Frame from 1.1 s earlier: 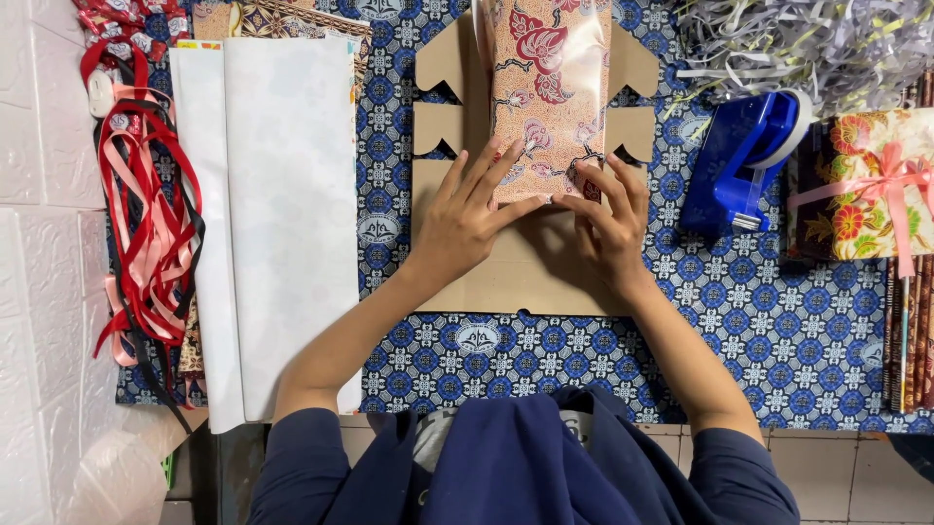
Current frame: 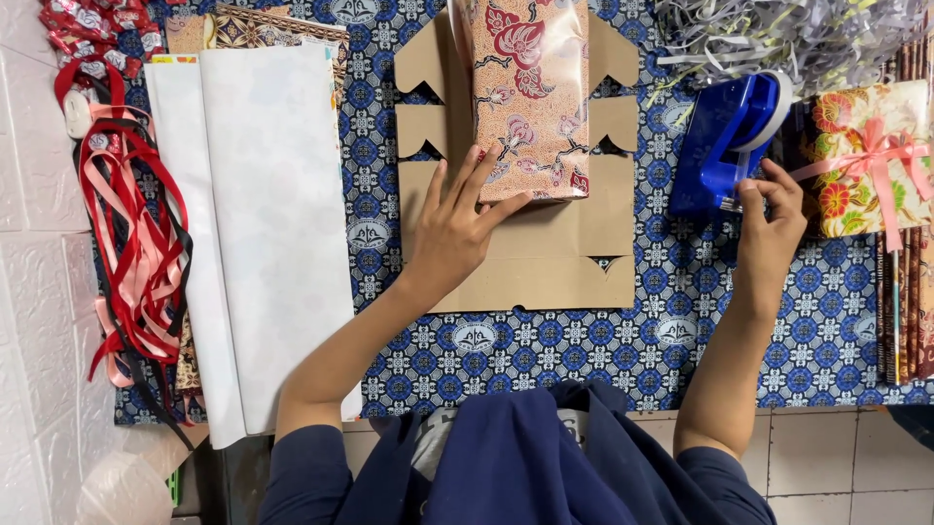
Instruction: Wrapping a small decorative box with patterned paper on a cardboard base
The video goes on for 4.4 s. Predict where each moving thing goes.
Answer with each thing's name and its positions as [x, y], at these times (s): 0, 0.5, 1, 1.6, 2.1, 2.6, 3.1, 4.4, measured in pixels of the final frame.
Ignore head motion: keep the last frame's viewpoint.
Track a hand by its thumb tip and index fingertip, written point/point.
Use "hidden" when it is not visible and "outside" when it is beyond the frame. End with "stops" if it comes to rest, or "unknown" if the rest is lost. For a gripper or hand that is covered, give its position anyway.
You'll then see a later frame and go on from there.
piece of clear tape: hidden [748, 194] [732, 219] [693, 243] [546, 200] [541, 195] stops
right hand: [746, 180]/[737, 186] [759, 194]/[750, 209] [723, 221]/[717, 239] [675, 235]/[673, 241] [548, 204]/[550, 201] [540, 202]/[544, 198] [532, 200]/[541, 185] [551, 184]/[537, 161]

